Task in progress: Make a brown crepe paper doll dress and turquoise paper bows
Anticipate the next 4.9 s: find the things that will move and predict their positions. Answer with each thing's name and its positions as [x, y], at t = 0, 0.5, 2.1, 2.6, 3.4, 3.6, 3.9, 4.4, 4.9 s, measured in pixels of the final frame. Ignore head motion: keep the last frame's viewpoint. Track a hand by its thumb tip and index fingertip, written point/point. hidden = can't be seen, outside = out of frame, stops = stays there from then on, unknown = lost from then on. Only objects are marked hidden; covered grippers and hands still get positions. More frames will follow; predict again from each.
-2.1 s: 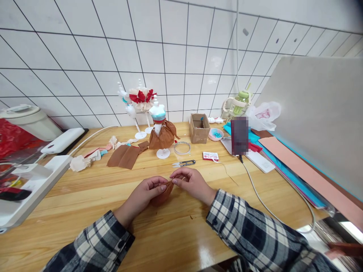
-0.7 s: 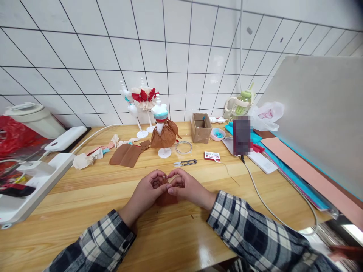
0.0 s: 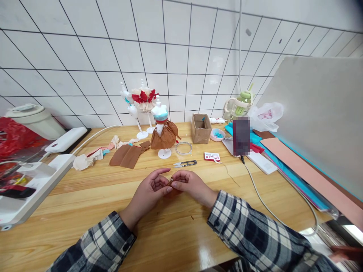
gathered brown crepe paper skirt piece: [171, 189] [172, 185] [164, 147] [166, 148] [167, 149] [168, 149] [168, 153] [169, 152] [163, 146]
small mannequin with brown paper dress: [163, 131] [163, 131] [169, 134] [170, 134] [172, 134] [174, 133] [172, 137] [174, 136] [162, 133]
left hand: [171, 187]/[169, 171] [174, 194]/[178, 185] [168, 156]/[166, 155] [167, 158]/[168, 158] [166, 158]/[167, 160] [168, 160]/[168, 163] [167, 160]/[168, 162] [168, 161]/[168, 163] [166, 156]/[166, 157]
right hand: [172, 186]/[173, 181] [181, 173]/[177, 173] [170, 140]/[172, 138] [172, 139]/[174, 137] [173, 139]/[174, 140] [173, 139]/[177, 140] [171, 141]/[178, 143] [173, 140]/[169, 139] [176, 137]/[172, 133]

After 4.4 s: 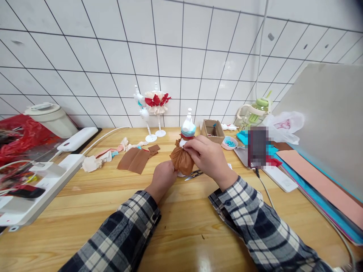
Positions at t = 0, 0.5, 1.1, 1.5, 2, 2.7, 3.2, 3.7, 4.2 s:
gathered brown crepe paper skirt piece: [182, 161] [173, 151] [173, 150] [173, 152] [175, 151] [177, 146] [185, 154] [184, 154] [181, 150]
small mannequin with brown paper dress: [186, 143] [174, 139] [173, 137] [177, 138] [178, 139] [177, 135] [187, 140] stops
left hand: [177, 168]/[177, 170] [175, 163]/[175, 163] [175, 163]/[174, 165] [175, 164]/[175, 165] [176, 164]/[175, 165] [179, 163]/[177, 164] [182, 169]/[183, 170] [181, 169]/[182, 170] [181, 167]/[179, 166]
right hand: [187, 148]/[183, 147] [191, 146]/[187, 140] [181, 150]/[182, 146] [183, 150]/[183, 146] [185, 152]/[192, 148] [191, 146]/[190, 144] [197, 140]/[197, 142] [195, 139]/[194, 141] [190, 143]/[193, 148]

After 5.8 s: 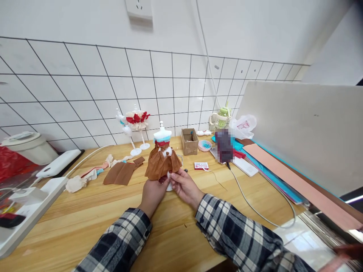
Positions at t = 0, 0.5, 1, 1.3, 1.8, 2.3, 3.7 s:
small mannequin with brown paper dress: [164, 156] [168, 157] [163, 159] [161, 159] [156, 151] [162, 141] [160, 151]
black thread snips: [185, 171] [185, 171] [185, 171] [185, 171] [178, 176] [174, 175] [180, 172]
left hand: [169, 177]/[166, 177] [171, 177]/[169, 176] [168, 178]/[166, 170] [166, 178]/[166, 174] [162, 168]/[159, 172] [167, 156]/[165, 158] [162, 167]/[159, 159]
right hand: [173, 175]/[174, 171] [176, 170]/[179, 168] [177, 173]/[177, 170] [174, 185]/[171, 172] [189, 177]/[182, 176] [178, 179]/[175, 175] [184, 164]/[182, 161]

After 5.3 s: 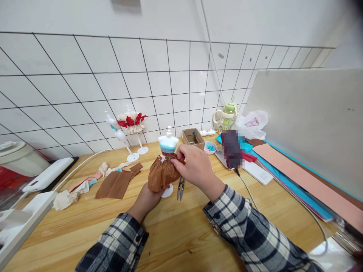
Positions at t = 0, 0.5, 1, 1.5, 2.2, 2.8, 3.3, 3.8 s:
small mannequin with brown paper dress: [166, 165] [151, 169] [153, 161] [153, 162] [158, 163] [158, 163] [146, 163] [168, 168]
right hand: [175, 160]/[180, 160] [179, 173]/[181, 176] [182, 184]/[183, 184] [186, 184]/[181, 182] [183, 178]/[182, 173] [180, 192]/[176, 192] [186, 186]/[179, 185] [179, 194]/[168, 183]

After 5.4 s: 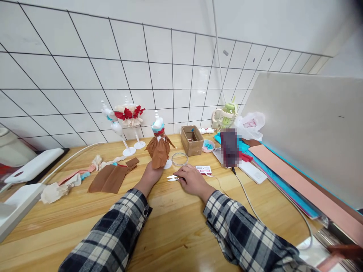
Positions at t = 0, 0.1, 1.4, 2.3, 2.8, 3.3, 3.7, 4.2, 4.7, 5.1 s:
turquoise crepe paper piece: hidden hidden [109, 172] [81, 172] [83, 172] [86, 171] [88, 170] [93, 171] [117, 179] [136, 185]
flat brown crepe paper sheet: [108, 179] [108, 179] [92, 181] hidden hidden [81, 193] stops
right hand: [180, 179]/[174, 175] [180, 179]/[175, 175] [180, 180]/[176, 176] [182, 181]/[178, 178] [182, 182]/[178, 179] [183, 182]/[178, 179] [182, 182]/[177, 179] [182, 182]/[177, 179] [182, 182]/[177, 179] [180, 178]/[179, 167]

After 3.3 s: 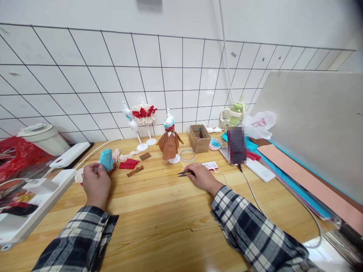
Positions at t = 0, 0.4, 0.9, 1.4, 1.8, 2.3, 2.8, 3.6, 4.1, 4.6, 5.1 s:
turquoise crepe paper piece: [108, 160] [110, 159] [114, 160] [133, 167] [148, 174] [168, 189] [167, 184] [173, 136] [168, 179] [159, 187] [164, 189]
right hand: [189, 175]/[185, 172] [189, 176]/[185, 172] [189, 176]/[184, 172] [189, 175]/[185, 172] [187, 170]/[186, 161] [172, 189]/[166, 186] [173, 184]/[171, 182] [174, 138]/[177, 131] [170, 180]/[172, 176] [166, 192]/[168, 185] [171, 189]/[173, 186]

